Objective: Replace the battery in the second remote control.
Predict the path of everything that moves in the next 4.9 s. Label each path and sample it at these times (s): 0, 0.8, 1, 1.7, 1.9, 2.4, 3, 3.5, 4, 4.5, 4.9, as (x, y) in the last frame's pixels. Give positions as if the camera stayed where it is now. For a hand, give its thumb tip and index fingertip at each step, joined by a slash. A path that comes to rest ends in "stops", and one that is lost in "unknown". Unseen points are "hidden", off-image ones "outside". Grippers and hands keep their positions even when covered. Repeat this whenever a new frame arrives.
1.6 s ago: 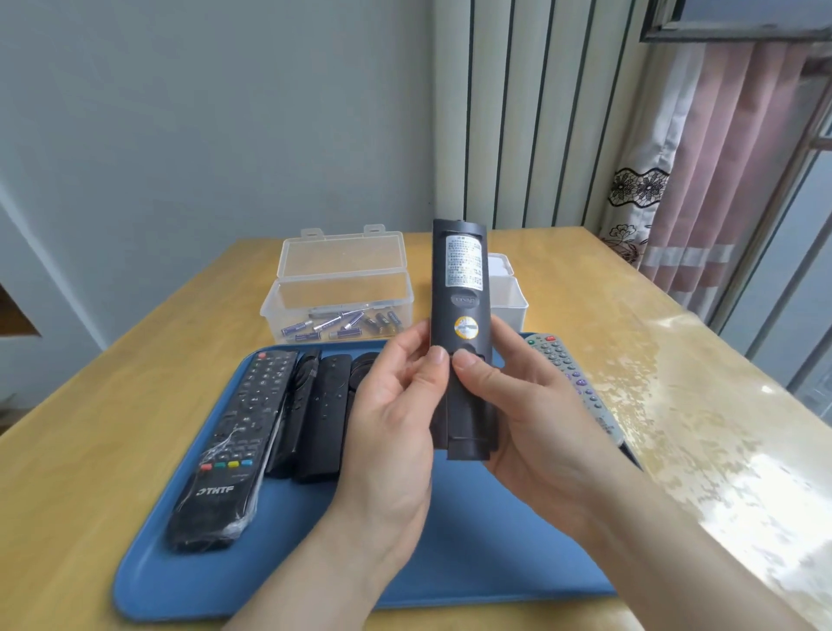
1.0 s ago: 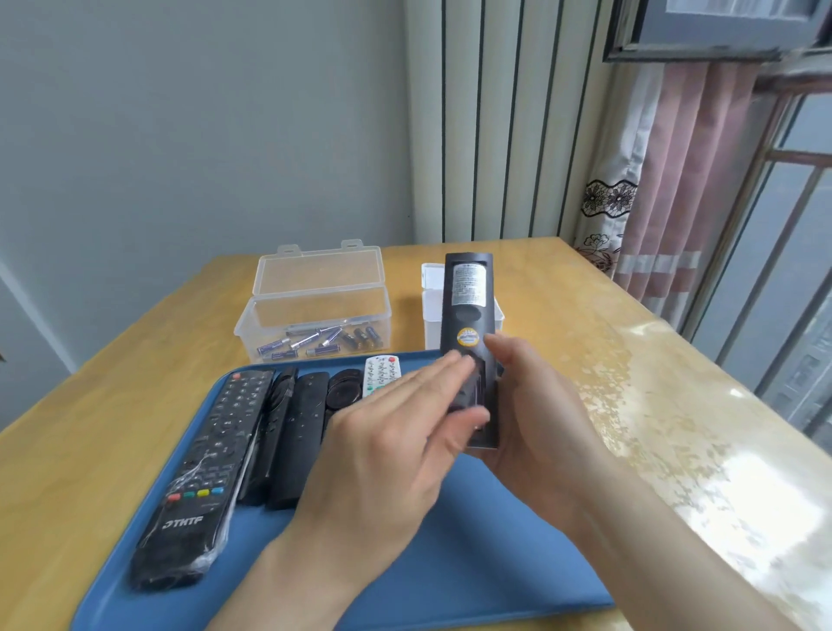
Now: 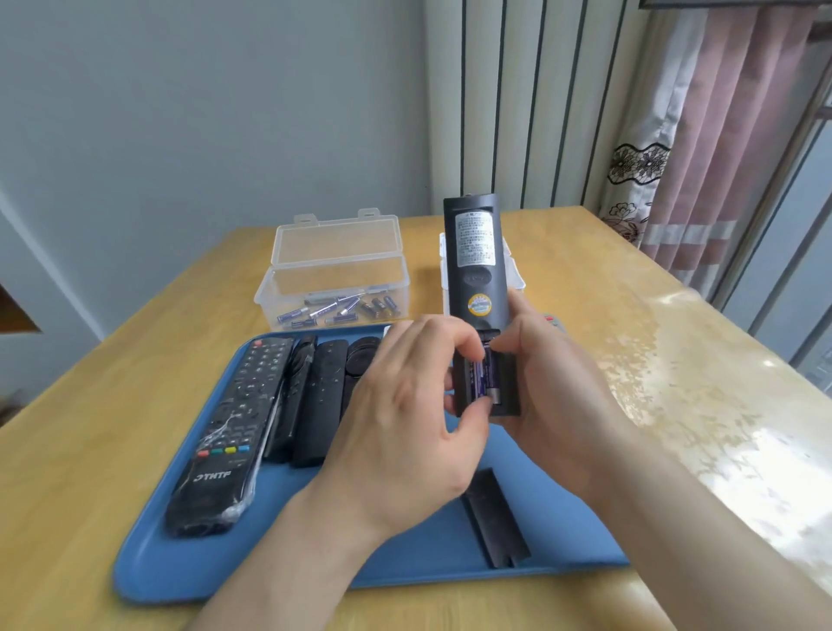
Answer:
white remote with dark gray back: (478, 306) (488, 308) (488, 317) (485, 316) (479, 316) (464, 323) (483, 351) (479, 401) (493, 395) stops
purple battery: (474, 376) (484, 393) (481, 386) (471, 376) (477, 382) (464, 393) hidden hidden hidden hidden hidden
purple battery: (489, 375) (500, 394) (494, 385) (484, 372) (470, 366) (438, 351) (412, 342) hidden hidden hidden hidden
left hand: (481, 400)/(478, 356) (488, 417)/(493, 355) (498, 413)/(489, 353) (488, 401)/(479, 361) (481, 404)/(475, 361) (480, 418)/(477, 350) (406, 332)/(436, 324) (433, 263)/(436, 283) (490, 262)/(497, 250) (325, 259)/(348, 269) (347, 292)/(351, 295)
right hand: (484, 356)/(444, 292) (496, 377)/(485, 365) (492, 359)/(454, 344) (491, 297)/(446, 326) (488, 300)/(451, 335) (479, 302)/(443, 363) (483, 334)/(485, 341) (488, 361)/(496, 387) (516, 260)/(499, 239) (374, 245)/(367, 261) (380, 281)/(386, 280)

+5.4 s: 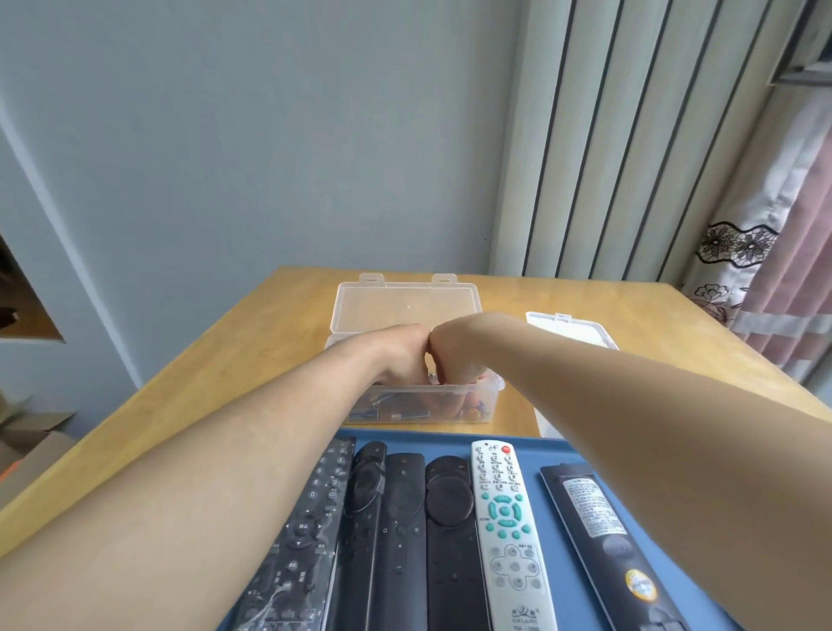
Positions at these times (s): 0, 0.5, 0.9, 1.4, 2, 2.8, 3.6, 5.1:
white remote with dark gray back: (636, 576) (636, 576) (636, 576) (636, 576) (636, 576) (653, 470) (679, 450) (666, 464)
black and gold battery: hidden hidden (451, 318) (722, 558) outside outside outside outside
black and gold battery: hidden hidden hidden (555, 559) (626, 602) hidden hidden (701, 584)
left hand: (449, 406)/(441, 381) (416, 373)/(430, 379) (441, 350)/(448, 301) (563, 523)/(604, 510) (711, 628)/(701, 584) (666, 555)/(672, 523) outside/(773, 570) (702, 584)/(700, 573)
right hand: (447, 401)/(455, 382) (447, 369)/(452, 372) (433, 335)/(439, 351) (613, 506)/(617, 520) (638, 588)/outside (672, 578)/(680, 543) (790, 486)/(653, 481) (720, 504)/(645, 500)

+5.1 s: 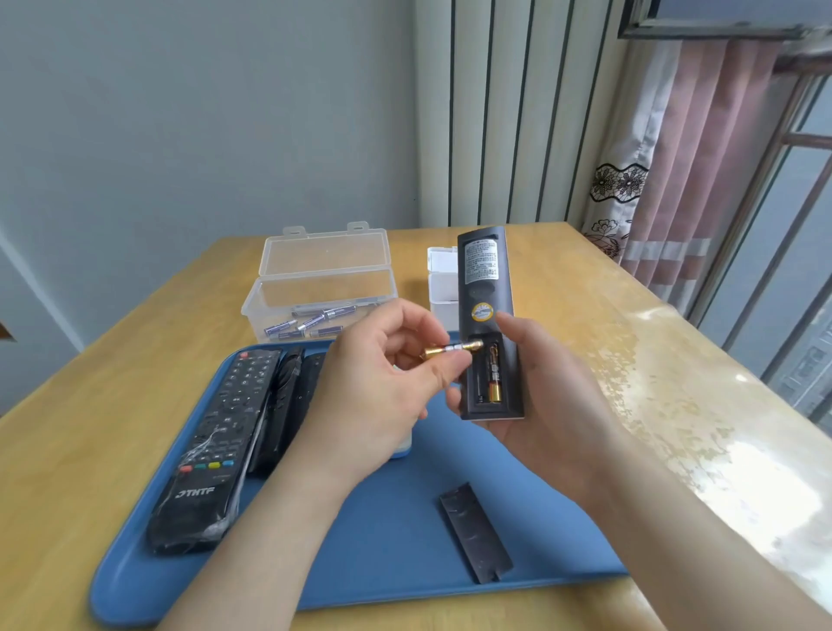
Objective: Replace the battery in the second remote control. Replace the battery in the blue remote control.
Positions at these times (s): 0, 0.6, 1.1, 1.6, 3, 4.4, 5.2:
white remote with dark gray back: (487, 319) (484, 321) (504, 320) (510, 320) (508, 314) (500, 391) (487, 355)
black battery cover: (476, 532) (476, 532) (476, 532) (497, 476) (506, 364) hidden hidden
black and gold battery: (454, 349) (477, 377) (495, 366) (505, 365) hidden hidden hidden
left hand: (464, 356)/(452, 342) (495, 368)/(488, 338) (469, 405)/(489, 375) (495, 462)/(484, 481) (510, 416)/(506, 379) (503, 423)/(481, 393) (432, 417)/(406, 381)
right hand: (483, 315)/(453, 329) (501, 302)/(455, 324) (476, 363)/(463, 332) (507, 308)/(477, 325) (533, 291)/(468, 307) (500, 382)/(518, 397) (476, 396)/(461, 389)

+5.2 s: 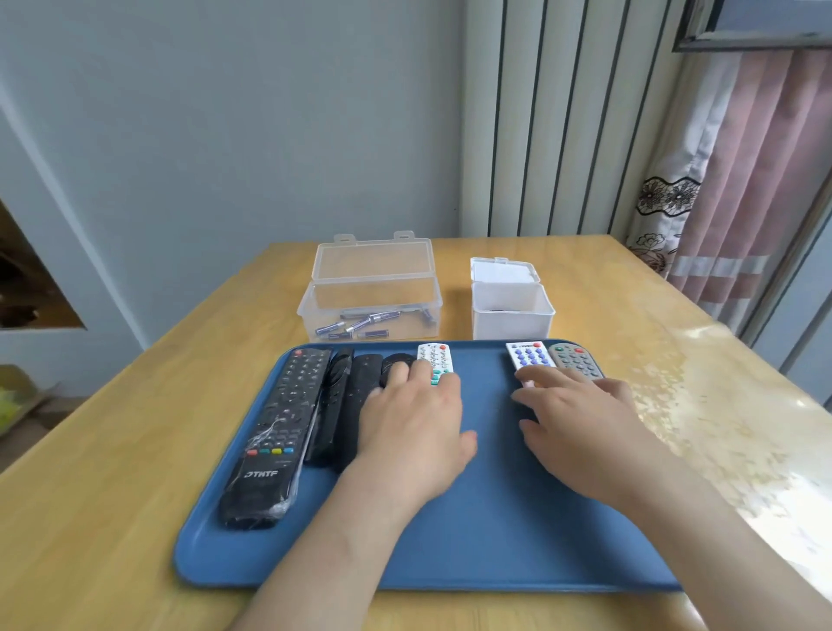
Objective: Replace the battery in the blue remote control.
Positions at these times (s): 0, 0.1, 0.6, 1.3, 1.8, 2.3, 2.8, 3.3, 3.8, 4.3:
blue remote with white face: (435, 364) (435, 364) (435, 364) (435, 364) (435, 364) (435, 364) (445, 394) (438, 348) (464, 337) (482, 335)
blue battery cover: hidden hidden hidden hidden hidden hidden hidden (445, 389) (472, 389) (480, 381)
purple and silver battery: hidden hidden hidden hidden (376, 246) hidden hidden hidden (422, 366) hidden
purple and silver battery: hidden hidden hidden hidden (402, 240) (425, 276) (452, 321) (488, 378) (497, 431) (483, 428)
left hand: (477, 422)/(451, 385) (487, 429)/(455, 388) (345, 280)/(360, 283) (359, 326)/(359, 317) (370, 231)/(370, 235) (409, 369)/(438, 383) (418, 387)/(444, 381) (437, 334)/(449, 351) (462, 353)/(486, 336) (474, 373)/(478, 299)
right hand: (520, 404)/(504, 397) (521, 403)/(505, 399) (412, 267)/(388, 275) (379, 333)/(384, 325) (393, 231)/(373, 235) (447, 380)/(467, 392) (441, 381)/(453, 403) (466, 359)/(440, 327) (455, 360)/(440, 373) (477, 360)/(432, 352)

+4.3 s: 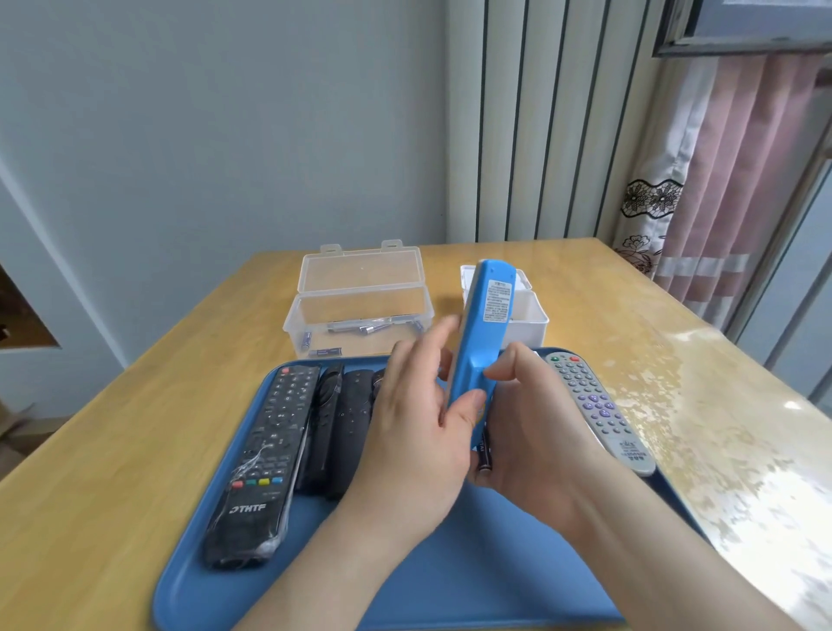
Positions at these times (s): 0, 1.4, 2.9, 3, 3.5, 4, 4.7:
blue remote with white face: (480, 354) (514, 333) (486, 337) (481, 340) (473, 342) (473, 347) (459, 356)
blue battery cover: (478, 401) (469, 560) stops
purple and silver battery: (484, 450) (531, 402) hidden hidden hidden hidden hidden
left hand: (472, 392)/(474, 315) (503, 454)/(502, 480) (445, 356)/(465, 368) (471, 371)/(471, 376) (471, 392)/(471, 369) (470, 380)/(463, 371) (463, 388)/(442, 385)
right hand: (474, 377)/(427, 371) (514, 316)/(490, 343) (492, 364)/(447, 360) (484, 368)/(444, 363) (473, 373)/(433, 355) (474, 385)/(442, 366) (458, 385)/(424, 379)

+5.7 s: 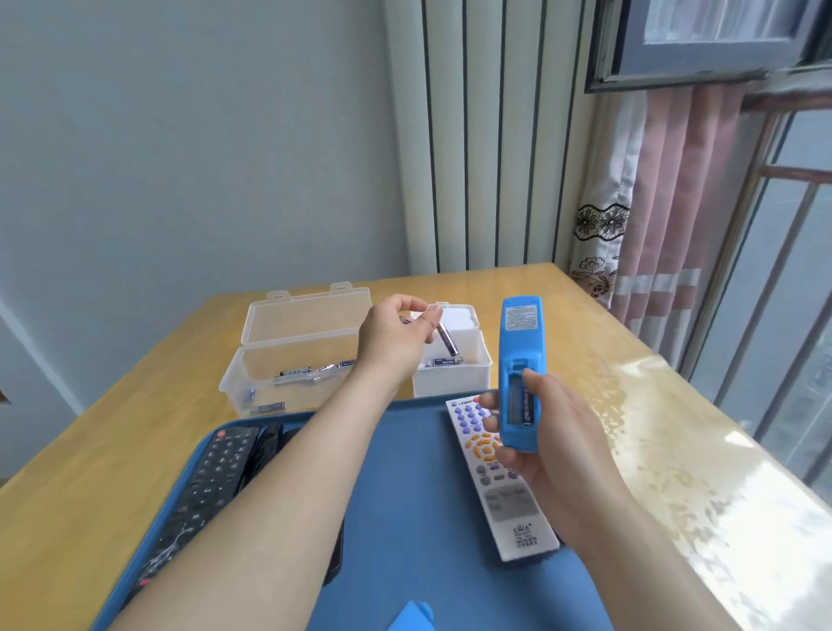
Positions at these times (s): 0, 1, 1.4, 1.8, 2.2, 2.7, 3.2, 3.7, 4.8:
blue remote with white face: (521, 371) (422, 406) (427, 400) (410, 399) (408, 382) (403, 389) (413, 391) (431, 384) (448, 413)
purple and silver battery: hidden (370, 464) (378, 466) (368, 466) (369, 465) (344, 455) (346, 451) (357, 457) hidden
dark blue battery: (526, 402) (526, 402) (437, 449) (417, 440) (410, 420) (401, 424) (424, 448) (436, 444) hidden
left hand: (438, 304)/(430, 312) (423, 428)/(426, 437) (423, 433)/(442, 417) (409, 436)/(403, 417) (415, 430)/(420, 390) (407, 417)/(394, 418) (410, 423)/(406, 403) (424, 432)/(422, 398) (413, 462)/(434, 403)
right hand: (517, 374)/(493, 372) (430, 427)/(391, 428) (430, 434)/(392, 429) (428, 428)/(386, 420) (418, 422)/(374, 400) (410, 419)/(370, 411) (413, 429)/(387, 431) (431, 419)/(394, 416) (425, 410)/(367, 405)

